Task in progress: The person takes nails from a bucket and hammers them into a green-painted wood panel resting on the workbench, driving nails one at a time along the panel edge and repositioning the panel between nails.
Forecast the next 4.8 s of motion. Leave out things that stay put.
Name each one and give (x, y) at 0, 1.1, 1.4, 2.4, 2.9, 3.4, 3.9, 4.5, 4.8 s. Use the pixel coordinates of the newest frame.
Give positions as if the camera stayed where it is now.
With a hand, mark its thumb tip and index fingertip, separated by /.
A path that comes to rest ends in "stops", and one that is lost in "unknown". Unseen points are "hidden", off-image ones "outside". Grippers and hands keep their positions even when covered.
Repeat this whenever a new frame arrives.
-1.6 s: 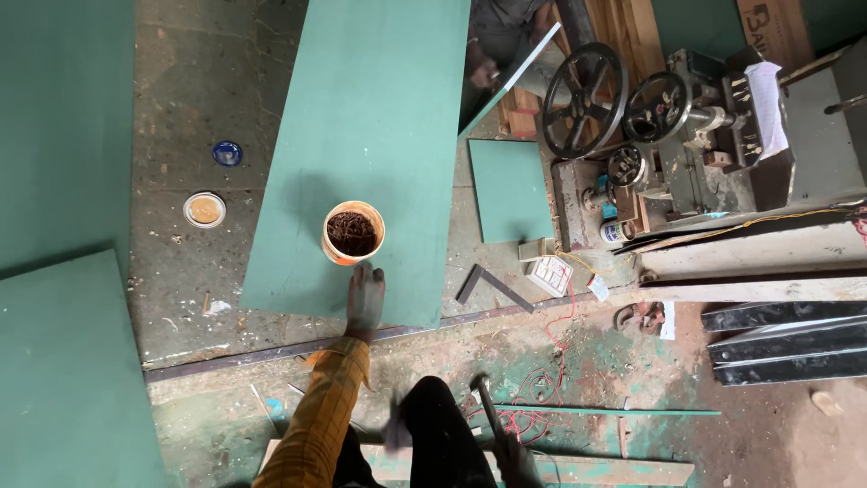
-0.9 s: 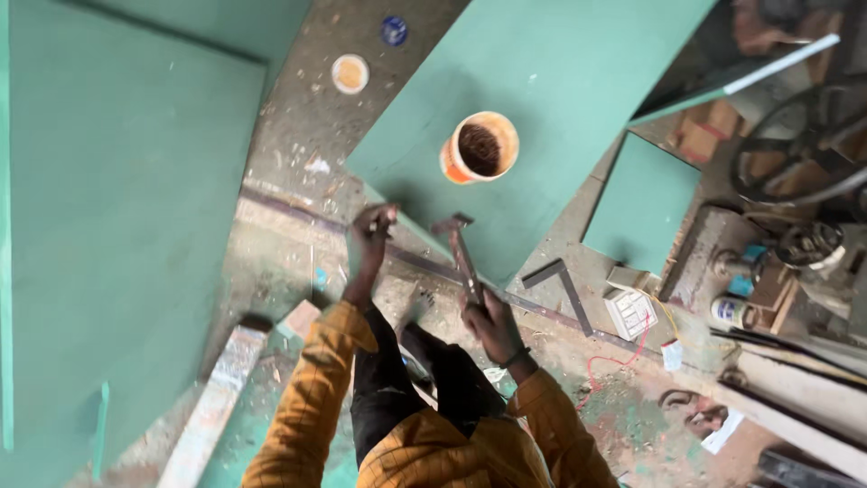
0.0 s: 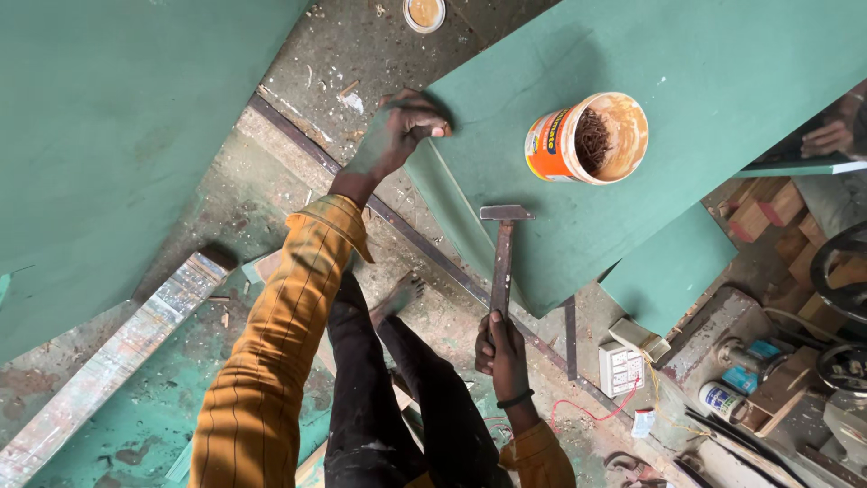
hammer with wooden handle: (503, 264) (495, 187) (503, 189) (547, 194) (553, 196) (573, 197) (587, 197) (520, 193) (489, 196)
left hand: (444, 131)/(447, 129) (445, 141)/(454, 135) (447, 138)/(453, 134) (443, 146)/(451, 144) (448, 150)/(451, 149) (449, 148)/(451, 147) (451, 151)/(457, 142) (449, 157)/(451, 148) (449, 158)/(452, 148)
right hand: (497, 313)/(485, 329) (492, 250)/(497, 247) (495, 255)/(497, 254) (511, 262)/(519, 260) (517, 266)/(527, 254) (526, 260)/(533, 253) (531, 270)/(537, 265) (501, 263)/(511, 252) (487, 250)/(503, 239)

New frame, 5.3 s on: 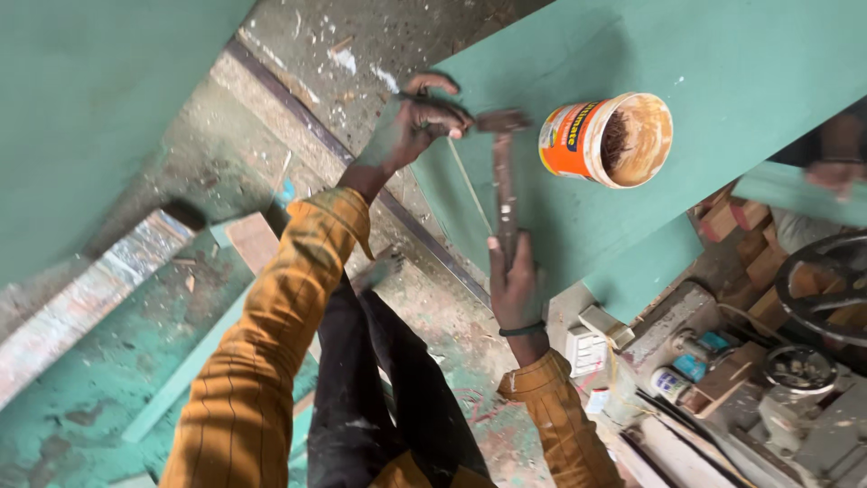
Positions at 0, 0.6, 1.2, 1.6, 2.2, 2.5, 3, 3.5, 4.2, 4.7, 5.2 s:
hammer with wooden handle: (504, 183) (582, 181) (635, 218) (559, 187) (528, 203) (530, 204) (531, 204) (531, 206) (531, 211) (586, 217) (651, 299)
left hand: (459, 137)/(462, 133) (456, 136)/(461, 129) (460, 142)/(463, 138) (456, 132)/(458, 126) (416, 96)/(404, 68) (453, 114)/(462, 96) (453, 115)/(461, 86) (455, 116)/(461, 96) (444, 118)/(452, 100) stops
right hand: (494, 240)/(507, 231) (533, 244)/(545, 236) (540, 261)/(547, 252) (525, 249)/(538, 241) (506, 252)/(509, 265) (506, 250)/(507, 265) (502, 252)/(505, 265) (502, 252)/(504, 261) (499, 262)/(503, 260) (526, 261)/(527, 255) (561, 278)/(546, 267)

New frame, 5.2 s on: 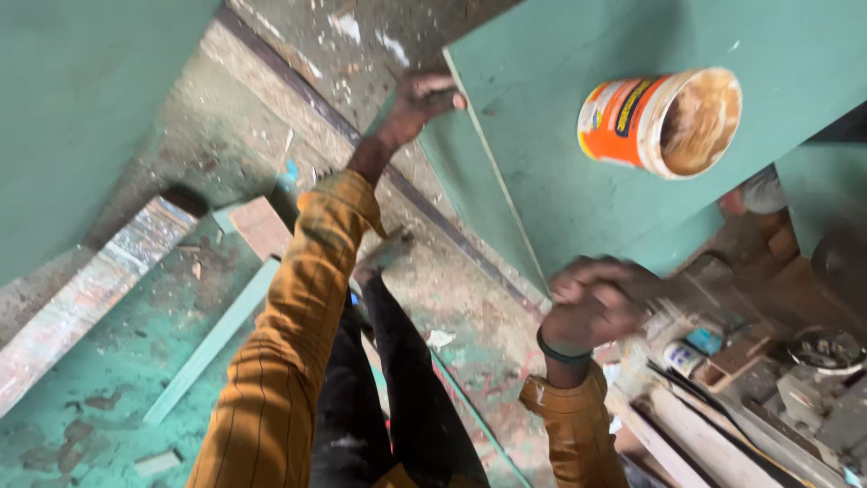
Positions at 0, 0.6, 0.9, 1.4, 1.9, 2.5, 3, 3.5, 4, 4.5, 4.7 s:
hammer with wooden handle: (704, 301) (531, 187) (618, 190) (553, 204) (561, 213) (559, 238) outside outside (639, 281) (602, 242) (573, 284)
left hand: (475, 98)/(483, 75) (474, 96)/(484, 76) (475, 98)/(483, 76) (472, 95)/(484, 80) (393, 166)/(396, 143) (433, 251)/(427, 212) (359, 293)/(357, 278) (315, 312)/(311, 293) (323, 313)/(325, 291) (319, 322)/(320, 303) (384, 282)/(385, 263)
right hand: (601, 275)/(584, 263) (502, 245)/(514, 235) (553, 252)/(540, 257) (556, 254)/(519, 270) (596, 277)/(600, 267) (529, 249)/(536, 246) (864, 375)/outside outside (607, 262)/(610, 275) (576, 258)/(565, 257) (549, 304)/(534, 316)

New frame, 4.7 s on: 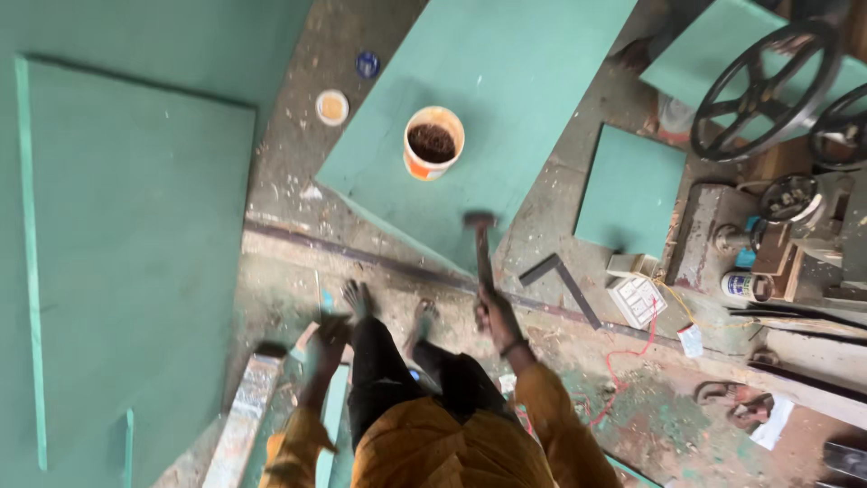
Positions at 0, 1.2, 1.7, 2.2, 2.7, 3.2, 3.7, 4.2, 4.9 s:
hammer with wooden handle: (484, 260) (471, 278) (474, 207) (476, 223) stops
rusty metal pincers: hidden hidden hidden (469, 122) (476, 107) (622, 204) (367, 203) (344, 177) (353, 176)
left hand: (354, 318)/(352, 307) (428, 158)/(425, 144) (418, 122)/(421, 108) (383, 188)/(386, 141) (382, 188)/(391, 136) (381, 183)/(384, 146) (358, 197)/(374, 199) (338, 169)/(337, 159) (349, 178)/(340, 148)
right hand: (481, 283)/(480, 298) (468, 286)/(453, 294) (449, 241)/(468, 239) (493, 270)/(492, 271) (474, 72)/(475, 81) (631, 190)/(613, 178) (394, 195)/(395, 195) (343, 180)/(343, 147) (357, 169)/(350, 137)

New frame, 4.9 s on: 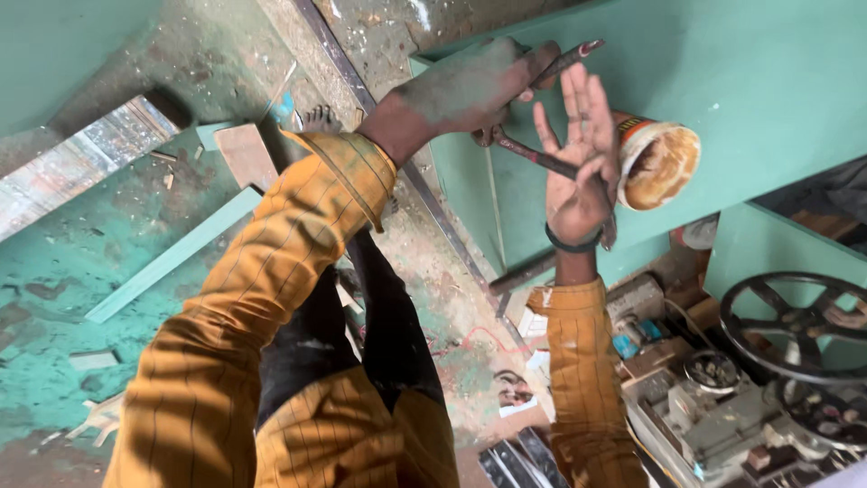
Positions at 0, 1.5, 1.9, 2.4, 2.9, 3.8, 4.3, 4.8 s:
hammer with wooden handle: (535, 267) (535, 267) (535, 267) (535, 267) (535, 267) (535, 267) (537, 228) (524, 230)
rusty metal pincers: (528, 119) (522, 105) (523, 101) (524, 60) outside (651, 69) stops
left hand: (520, 114)/(553, 65) (550, 143)/(461, 119) (552, 141)/(464, 117) (548, 140)/(463, 117) (547, 146)/(464, 122) (519, 151)/(527, 132) unknown
right hand: (586, 171)/(595, 84) (563, 73)/(557, 79) (561, 61)/(560, 75) outside outside (712, 228)/(708, 226) (479, 254)/(496, 257) (471, 252)/(487, 254)

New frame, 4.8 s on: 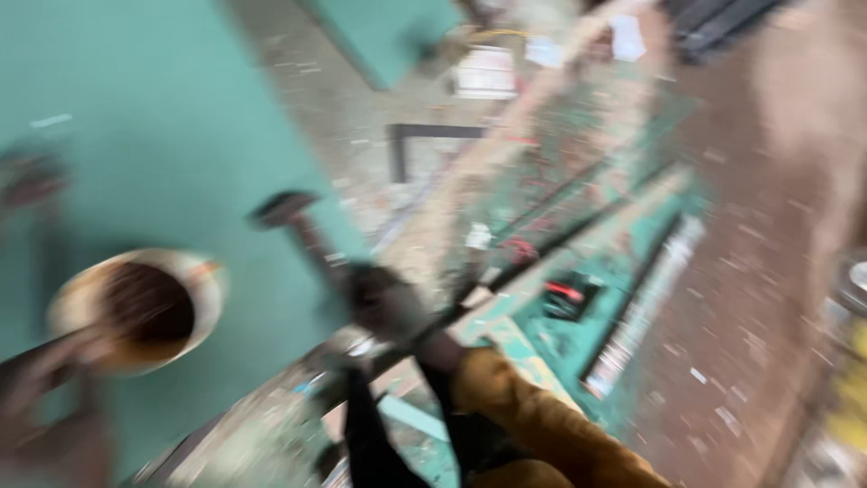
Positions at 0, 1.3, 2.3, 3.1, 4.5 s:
hammer with wooden handle: (317, 249) (328, 338) (211, 440) (237, 416) (209, 438)
left hand: (82, 338)/(74, 325) (153, 453)/(143, 451) (134, 475)/outside (170, 416)/(137, 403) (157, 415)/(141, 397)
right hand: (353, 312)/(357, 281) (371, 378)/(371, 381) (276, 439)/(271, 423) (289, 431)/(283, 406) (277, 422)/(275, 407)

